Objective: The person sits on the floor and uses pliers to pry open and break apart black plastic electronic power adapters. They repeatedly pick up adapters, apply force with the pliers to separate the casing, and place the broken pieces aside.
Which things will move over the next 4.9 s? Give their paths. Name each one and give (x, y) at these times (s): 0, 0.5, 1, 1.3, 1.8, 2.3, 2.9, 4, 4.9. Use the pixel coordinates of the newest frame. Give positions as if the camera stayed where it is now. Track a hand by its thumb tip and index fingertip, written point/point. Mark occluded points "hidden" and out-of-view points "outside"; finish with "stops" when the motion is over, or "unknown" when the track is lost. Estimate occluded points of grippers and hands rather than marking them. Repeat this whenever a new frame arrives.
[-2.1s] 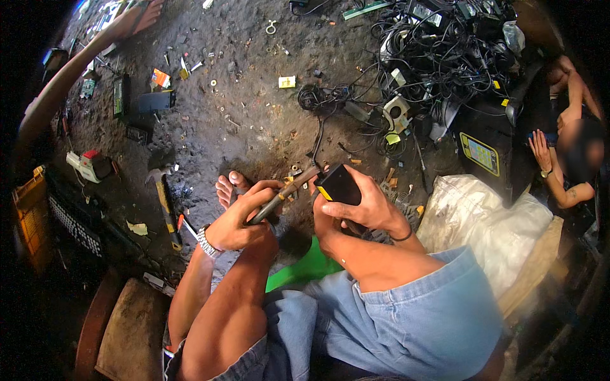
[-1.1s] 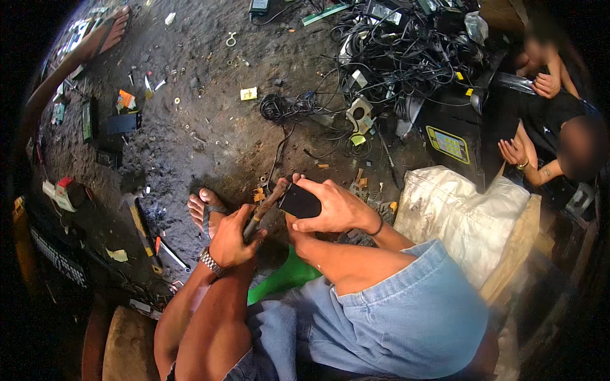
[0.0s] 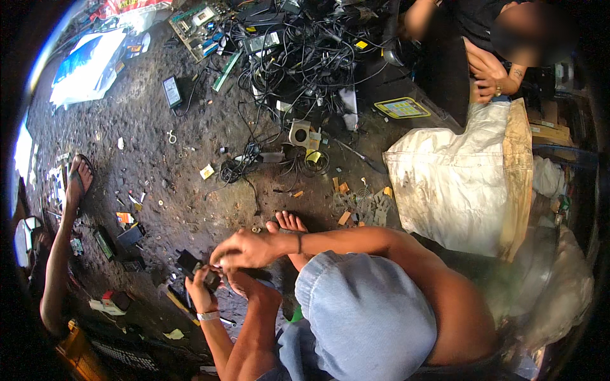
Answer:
pliers with dark handles: (197, 275) (194, 286) (194, 286) (187, 278) (201, 264) (237, 264) (237, 267) (235, 264) (220, 261)
black adapter with large white label: (193, 265) (132, 255) stops
small square black adapter: hidden (330, 124) (318, 160) (283, 197) (326, 171) (294, 201) (268, 225) (272, 226) (263, 228)
left hand: (206, 268)/(205, 265) (146, 271)/(139, 266) (208, 295)/(186, 284) (208, 293)/(186, 282) (223, 283)/(219, 265) (258, 290)/(255, 259) (265, 289)/(257, 255) (268, 274)/(258, 258) (255, 264)/(255, 260)
right hand: (224, 265)/(215, 261) (321, 125)/(341, 120) (334, 160)/(318, 146) (312, 203)/(288, 175) (318, 166)/(321, 156) (304, 186)/(290, 189) (276, 213)/(275, 197) (280, 218)/(276, 198) (286, 216)/(271, 203)

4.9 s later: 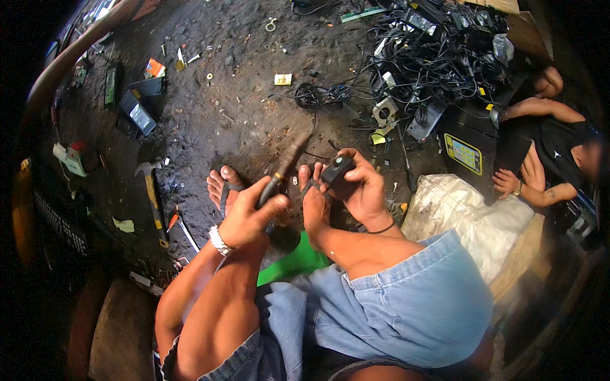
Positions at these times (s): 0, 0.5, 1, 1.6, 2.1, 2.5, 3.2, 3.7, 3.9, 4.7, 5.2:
pliers with dark handles: (279, 176) (204, 167) (188, 175) (194, 179) (188, 182) (191, 184) (235, 151) (230, 164) (262, 162) (279, 166) (270, 170)
small square black adapter: (336, 170) (320, 165) (247, 168) (228, 109) (162, 102) stops
long black adapter with yellow sticker: outside outside outside outside outside (301, 6) (380, 90) (342, 122) (343, 128) (334, 145) (311, 169)
left hand: (287, 199)/(283, 195) (209, 195)/(207, 176) (198, 197)/(184, 181) (202, 212)/(198, 201) (191, 216)/(183, 202) (192, 213)/(186, 205) (243, 180)/(232, 170) (243, 204)/(239, 169) (261, 207)/(261, 163) (280, 210)/(287, 178) (281, 187)/(273, 183)
right hand: (351, 173)/(341, 152) (319, 164)/(319, 146) (247, 171)/(244, 147) (224, 112)/(232, 96) outside (295, 8)/outside (377, 94)/(386, 84) (338, 136)/(351, 115) (336, 144)/(352, 118) (326, 164)/(349, 133) (300, 181)/(325, 156)

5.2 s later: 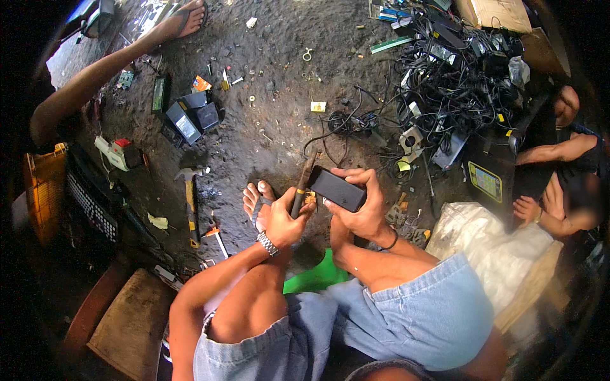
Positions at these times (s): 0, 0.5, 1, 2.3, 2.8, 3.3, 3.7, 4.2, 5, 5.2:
pliers with dark handles: (302, 189) (251, 209) hidden hidden hidden hidden hidden hidden hidden hidden
long black adapter with yellow sticker: (336, 189) (324, 194) (243, 116) (230, 79) stops
metal cooling fan with heatsink: (411, 140) (411, 140) (411, 140) (470, 180) (508, 217) (538, 270) (458, 254) (292, 197) (274, 221) (274, 221)
left hand: (311, 204)/(304, 201) (243, 228)/(246, 207) (242, 220)/(244, 201) (259, 207)/(256, 193) (277, 189)/(273, 175) (274, 204)/(269, 190) (253, 170)/(249, 157) (264, 146)/(259, 139) (250, 144)/(241, 136) (242, 145)/(236, 139)
right hand: (328, 200)/(351, 179) (314, 190)/(333, 172) (237, 119)/(255, 117) (480, 178)/(473, 171) (508, 213)/(506, 203) (521, 246)/(535, 256) (475, 223)/(478, 216) (311, 209)/(307, 205) (397, 81)/(435, 80) (406, 90)/(421, 85)

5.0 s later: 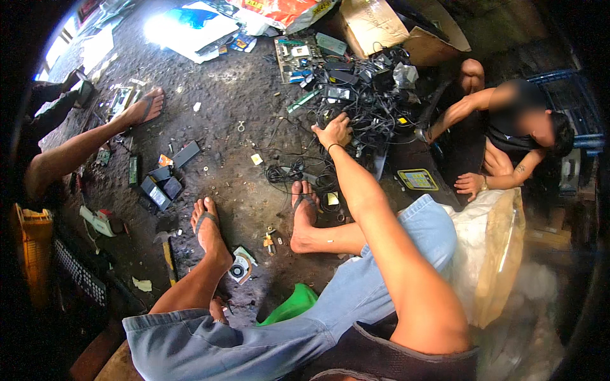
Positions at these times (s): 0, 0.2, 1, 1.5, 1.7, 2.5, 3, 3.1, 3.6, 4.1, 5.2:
pliers with dark handles: hidden hidden hidden hidden hidden (193, 231) (224, 206) (230, 203) (235, 198) (237, 197) (256, 223)
tangled bunch of black cables and adapters: (357, 110) (347, 112) (301, 132) (336, 131) (336, 127) (328, 122) stops
black adapter with printed grey label: hidden hidden hidden hidden hidden (298, 139) (280, 164) (284, 167) (284, 175) (278, 186) (249, 196)
small coiled black cable: hidden hidden hidden hidden hidden (260, 159) (247, 155) (247, 155) (241, 167) (230, 180) (227, 179)
left hand: (209, 204)/(202, 200) (204, 205)/(198, 203) (206, 197)/(202, 198) (205, 197)/(200, 198) (206, 198)/(199, 199) (198, 242)/(198, 229) (219, 235)/(226, 213) (224, 235)/(233, 211) (228, 231)/(238, 207) (239, 223)/(236, 205) (256, 235)/(253, 227)
right hand: (314, 128)/(344, 115) (323, 132)/(334, 124) (272, 110)/(265, 106) (388, 113)/(384, 108) (397, 129)/(401, 121) (293, 125)/(295, 126) (278, 159)/(283, 161) (282, 162)/(286, 164) (280, 170)/(286, 169) (268, 184)/(278, 179) (245, 191)/(258, 182)

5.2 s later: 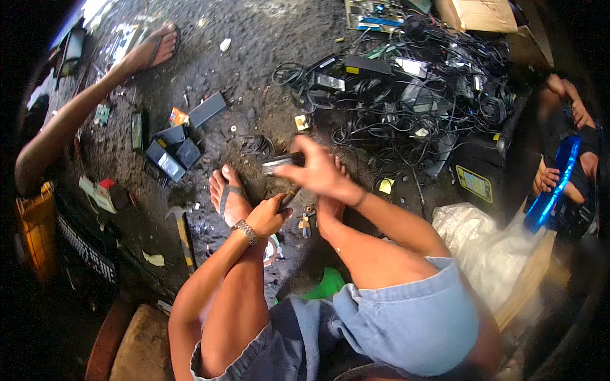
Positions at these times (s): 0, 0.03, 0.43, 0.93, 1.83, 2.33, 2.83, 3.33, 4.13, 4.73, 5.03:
pliers with dark handles: (289, 197) (286, 198) (281, 186) (270, 179) (288, 179) (287, 188) (299, 209) (285, 202) (279, 193) (274, 184) (274, 178)
black adapter with printed grey label: (283, 164) (266, 165) (148, 171) (148, 171) (148, 171) (148, 171) (148, 171) (148, 171) hidden hidden hidden
black adapter with square yellow sticker: (368, 67) (368, 67) (368, 67) (386, 97) (341, 157) (336, 168) (358, 139) (203, 218) stops
small black adapter with white stripe label: (325, 63) (325, 63) (325, 63) (325, 63) (325, 63) (325, 63) (325, 63) (325, 63) (320, 65) (313, 79) (337, 134)
left hand: (289, 213)/(285, 201) (287, 212)/(283, 200) (281, 207)/(277, 195) (272, 203)/(266, 183) (296, 209)/(291, 170) (295, 210)/(286, 198) (295, 228)/(293, 213) (284, 222)/(282, 203) (281, 216)/(276, 203) (281, 207)/(280, 197) (283, 205)/(281, 180)
right hand: (284, 173)/(302, 159) (265, 175)/(282, 159) (307, 85)/(313, 64) (387, 86)/(380, 85) (335, 167)/(355, 147) (325, 185)/(345, 161) (354, 134)/(366, 133) (233, 133)/(229, 117) (327, 72)/(327, 62) (319, 84)/(320, 66) (335, 140)/(339, 118)

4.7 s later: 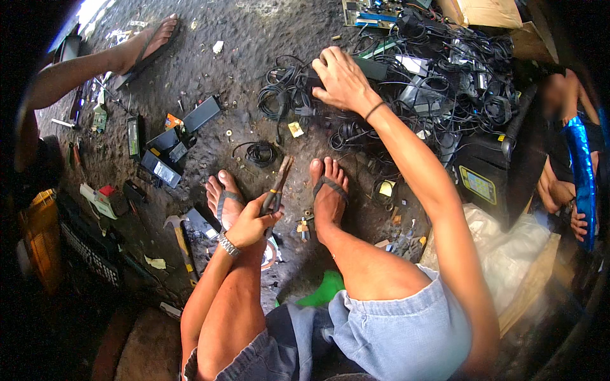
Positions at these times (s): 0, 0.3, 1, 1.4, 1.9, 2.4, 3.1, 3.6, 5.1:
pliers with dark handles: (274, 190) (274, 184) (303, 192) (302, 194) (303, 200) (294, 201) (289, 200) (288, 201) (278, 191)
small black adapter with white stripe label: (315, 80) (340, 139) (334, 189) (334, 188) (335, 192) (323, 181) (169, 197) stops
black plug adapter with cord: hidden hidden hidden hidden hidden hidden (390, 108) (387, 109) (340, 172)
left hand: (282, 213)/(281, 202) (283, 212)/(282, 186) (301, 220)/(303, 191) (297, 222)/(304, 182) (300, 217)/(296, 206) (300, 219)/(299, 208) (286, 221)/(284, 203) (286, 221)/(283, 204) (277, 225)/(284, 199)
right hand: (322, 86)/(322, 67) (337, 145)/(342, 122) (331, 198)/(333, 176) (326, 197)/(333, 183) (326, 199)/(331, 183) (311, 192)/(316, 178) (378, 116)/(389, 105) (379, 113)/(396, 119) (332, 178)/(343, 157)

